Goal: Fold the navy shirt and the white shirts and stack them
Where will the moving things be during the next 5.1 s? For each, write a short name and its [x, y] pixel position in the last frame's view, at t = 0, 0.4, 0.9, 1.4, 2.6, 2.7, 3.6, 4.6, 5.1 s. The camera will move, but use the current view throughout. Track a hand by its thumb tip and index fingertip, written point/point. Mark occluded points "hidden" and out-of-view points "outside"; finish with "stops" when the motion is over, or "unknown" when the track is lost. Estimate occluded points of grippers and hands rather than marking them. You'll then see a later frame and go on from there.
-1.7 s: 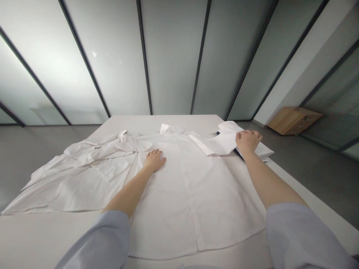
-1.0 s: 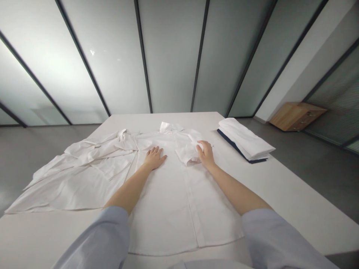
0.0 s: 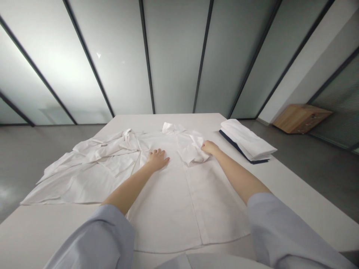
left hand: [169, 158]/[165, 152] [162, 140]/[169, 145] [165, 153]/[168, 145] unknown
right hand: [202, 149]/[201, 149] [187, 144]/[184, 148] [191, 153]/[192, 148] [195, 144]/[194, 146] [200, 136]/[201, 133] [198, 136]/[199, 133] [198, 154]/[197, 151] [195, 156]/[195, 151] [195, 155]/[195, 151]

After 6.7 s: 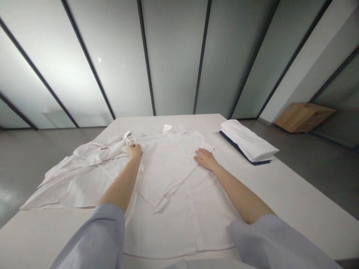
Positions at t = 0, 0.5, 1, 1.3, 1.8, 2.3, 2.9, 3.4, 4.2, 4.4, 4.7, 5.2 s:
white shirt: [179, 176] [180, 176] [180, 175] [182, 176] [182, 176] [182, 175] [181, 176] [179, 175] [179, 176] [180, 176] [180, 176] [181, 189]
right hand: [195, 157]/[195, 152] [195, 157]/[195, 152] [195, 157]/[195, 152] [195, 157]/[195, 152] [204, 148]/[203, 142] [209, 149]/[208, 149] [200, 160]/[202, 156] [202, 162]/[204, 162] [208, 160]/[206, 158] [198, 158]/[197, 153] [194, 160]/[194, 153] [191, 155]/[191, 151]

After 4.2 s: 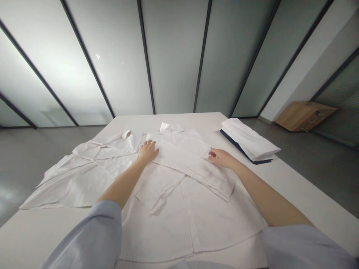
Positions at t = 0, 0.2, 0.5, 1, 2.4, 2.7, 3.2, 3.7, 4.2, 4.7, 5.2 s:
white shirt: [179, 175] [180, 175] [181, 176] [181, 188] [180, 199] [181, 200] [180, 199] [180, 200] [179, 184] [179, 167] [178, 152]
left hand: [157, 150]/[155, 143] [163, 152]/[158, 145] [164, 153]/[159, 146] [166, 153]/[162, 147] [163, 147]/[162, 143] [161, 147]/[164, 145] [171, 149]/[168, 142] [177, 156]/[171, 147] stops
right hand: [209, 159]/[207, 157] [199, 157]/[197, 152] [195, 160]/[195, 153] [192, 154]/[191, 150] [186, 144]/[186, 143] [191, 141]/[188, 139] [186, 146]/[187, 140] [183, 151]/[186, 144] [180, 159]/[180, 153] [177, 160]/[178, 151] [181, 152]/[182, 144]

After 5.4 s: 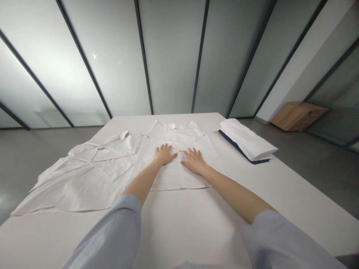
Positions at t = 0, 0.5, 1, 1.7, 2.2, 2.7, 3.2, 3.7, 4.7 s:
white shirt: [178, 151] [177, 149] [177, 149] [177, 149] [177, 146] [176, 145] [176, 145] [175, 142] [177, 154]
left hand: [177, 154]/[171, 146] [166, 162]/[162, 154] [162, 160]/[163, 163] [164, 162]/[164, 163] [167, 164]/[167, 158] [175, 179]/[173, 163] [167, 167]/[169, 165] [140, 161]/[147, 158] [140, 167]/[145, 169]
right hand: [181, 161]/[183, 151] [183, 159]/[185, 151] [191, 155]/[190, 152] [191, 157]/[190, 154] [187, 159]/[185, 156] [183, 160]/[182, 162] [181, 172]/[177, 164] [203, 161]/[196, 160] [214, 166]/[206, 167]

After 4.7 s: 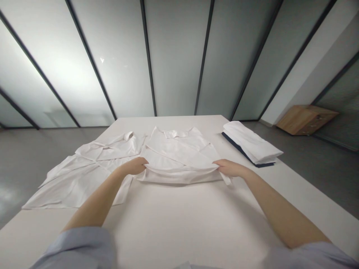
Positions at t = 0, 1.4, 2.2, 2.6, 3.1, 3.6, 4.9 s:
white shirt: [179, 155] [183, 173] [179, 165] [178, 165] [179, 164] [181, 158] [179, 152]
left hand: [143, 168]/[148, 170] [148, 162]/[149, 159] [143, 147]/[144, 148] [158, 150]/[157, 144] [171, 161]/[164, 152] [180, 163]/[170, 155] [170, 162]/[164, 155]
right hand: [216, 169]/[208, 169] [222, 162]/[218, 165] [207, 143]/[207, 143] [197, 145]/[197, 141] unknown

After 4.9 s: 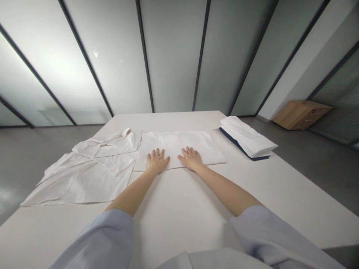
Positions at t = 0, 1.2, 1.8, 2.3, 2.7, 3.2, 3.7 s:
white shirt: [177, 148] [175, 154] [178, 155] [179, 159] [177, 161] stops
left hand: [168, 157]/[163, 150] [173, 166]/[167, 156] [165, 148]/[160, 145] [164, 150]/[161, 148] [158, 147]/[148, 141] [162, 157]/[161, 145] [158, 151]/[157, 149]
right hand: [179, 156]/[183, 149] [176, 160]/[177, 152] [195, 147]/[196, 147] [196, 145]/[195, 148] [197, 148]/[197, 141] [199, 154]/[192, 146] [201, 147]/[197, 146]

